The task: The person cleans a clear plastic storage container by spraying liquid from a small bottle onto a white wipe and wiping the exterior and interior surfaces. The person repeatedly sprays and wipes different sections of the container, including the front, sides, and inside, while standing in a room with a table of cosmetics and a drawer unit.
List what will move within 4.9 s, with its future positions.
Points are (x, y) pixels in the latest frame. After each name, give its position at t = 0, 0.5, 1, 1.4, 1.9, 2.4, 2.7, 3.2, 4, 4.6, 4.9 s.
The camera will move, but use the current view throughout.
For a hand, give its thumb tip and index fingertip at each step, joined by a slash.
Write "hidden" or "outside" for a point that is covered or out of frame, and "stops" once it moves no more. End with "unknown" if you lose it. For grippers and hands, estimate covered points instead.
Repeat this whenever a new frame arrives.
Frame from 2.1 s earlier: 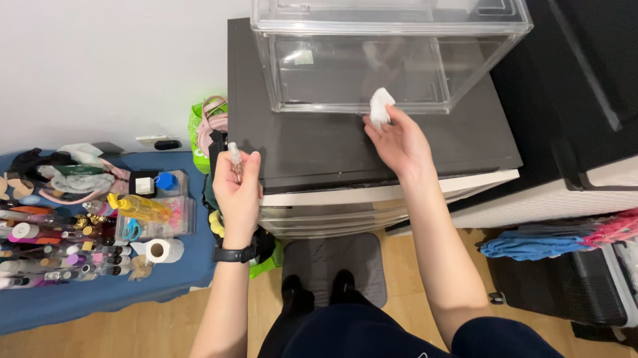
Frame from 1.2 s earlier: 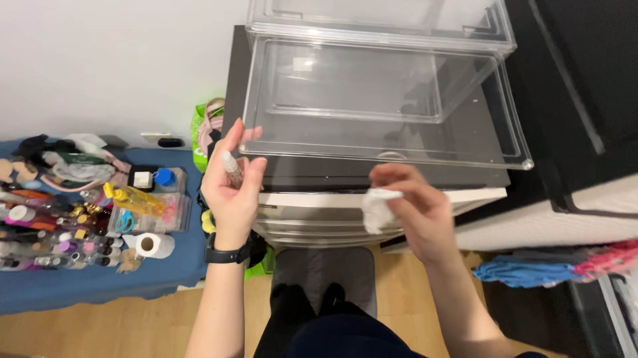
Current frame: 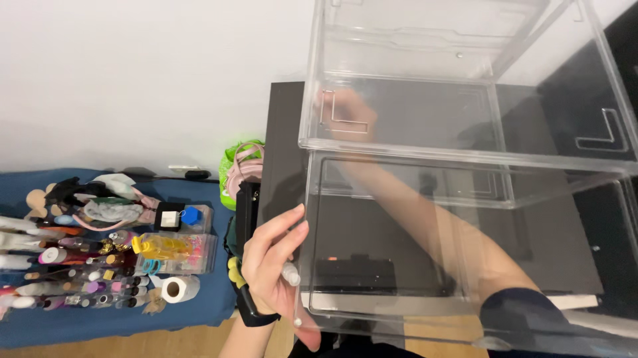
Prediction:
clear plastic storage container with hinged door: (459, 159) (460, 154) (455, 145) (456, 149) (450, 153) (451, 152) (450, 153) (453, 153) (452, 141) (452, 147) (453, 149)
white wipe: (319, 103) (337, 5) (322, 69) (322, 29) (317, 59) (312, 92) (308, 112) (315, 86) (322, 60) (319, 69) (318, 73)
small clear spray bottle: (290, 275) (295, 271) (295, 259) (288, 249) (281, 257) (277, 253) (279, 252) (278, 254) (283, 231) (287, 242) (288, 242)
left hand: (316, 330)/(299, 224) (310, 268)/(309, 219) (323, 314)/(307, 210) (317, 335)/(306, 208) (315, 349)/(299, 214) (309, 341)/(297, 212) (308, 339)/(296, 212) (310, 302)/(293, 205) (308, 286)/(299, 192) (325, 329)/(304, 200) (327, 327)/(305, 202)
right hand: (322, 110)/(323, 101) (336, 15)/(338, 2) (323, 70)/(323, 60) (325, 37)/(323, 24) (318, 152)/(314, 140) (309, 169)/(309, 152) (316, 137)/(318, 113) (312, 161)/(313, 142) (325, 70)/(328, 57) (313, 156)/(316, 146) (312, 169)/(315, 161)

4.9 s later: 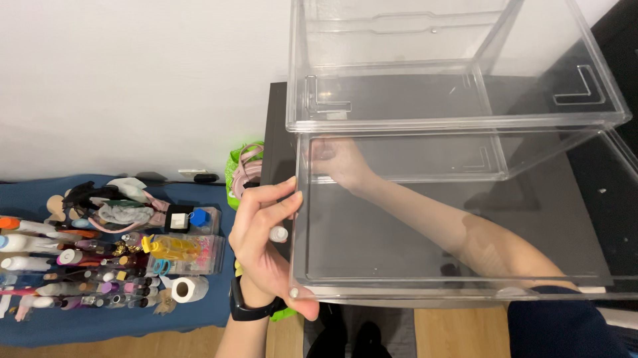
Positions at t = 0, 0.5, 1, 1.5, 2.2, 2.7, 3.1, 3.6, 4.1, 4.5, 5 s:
clear plastic storage container with hinged door: (444, 131) (448, 121) (445, 116) (448, 123) (446, 112) (447, 111) (451, 125) (447, 115) (440, 102) (443, 105) (448, 119)
white wipe: (308, 69) (306, 76) (305, 68) (307, 61) (309, 50) (306, 70) (305, 81) (304, 97) (307, 26) (306, 63) (306, 134)
small clear spray bottle: (278, 235) (283, 240) (281, 229) (281, 226) (288, 240) (285, 229) (281, 233) (284, 231) (286, 229) (284, 219) (278, 225)
left hand: (320, 315)/(294, 194) (324, 318)/(297, 198) (327, 312)/(297, 188) (324, 303)/(295, 187) (332, 264)/(300, 196) (329, 298)/(298, 189) (327, 310)/(296, 190) (327, 301)/(295, 189) (330, 269)/(299, 188) (331, 288)/(299, 175) (322, 295)/(296, 181)
right hand: (307, 165)/(309, 156) (308, 78)/(310, 71) (312, 77)/(309, 65) (309, 156)/(311, 148) (309, 51)/(310, 40) (314, 80)/(310, 70) (312, 142)/(308, 132) (315, 102)/(310, 94) (308, 28)/(306, 20) (313, 71)/(308, 57) (311, 138)/(310, 126)

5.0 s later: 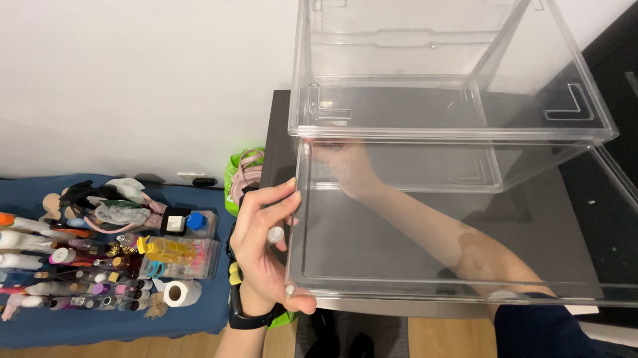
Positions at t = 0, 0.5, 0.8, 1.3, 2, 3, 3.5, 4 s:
clear plastic storage container with hinged door: (442, 141) (441, 130) (437, 119) (445, 123) (453, 147) (455, 130) (447, 114) (447, 145)
white wipe: (306, 147) (311, 59) (309, 15) (312, 29) (307, 115) (318, 6) (320, 11) (311, 80)
small clear spray bottle: (275, 236) (282, 240) (281, 236) (285, 228) (283, 240) (293, 231) (290, 219) (282, 231)
left hand: (315, 307)/(295, 193) (323, 303)/(296, 196) (320, 263)/(297, 195) (327, 294)/(299, 185) (323, 298)/(301, 194) (335, 290)/(305, 186) (335, 279)/(305, 177) (327, 284)/(301, 185)
right hand: (311, 151)/(311, 139) (316, 65)/(313, 52) (313, 23)/(309, 5) (316, 39)/(313, 21) (311, 124)/(308, 123) (321, 16)/(321, 4) (324, 18)/(318, 8) (322, 87)/(309, 75)

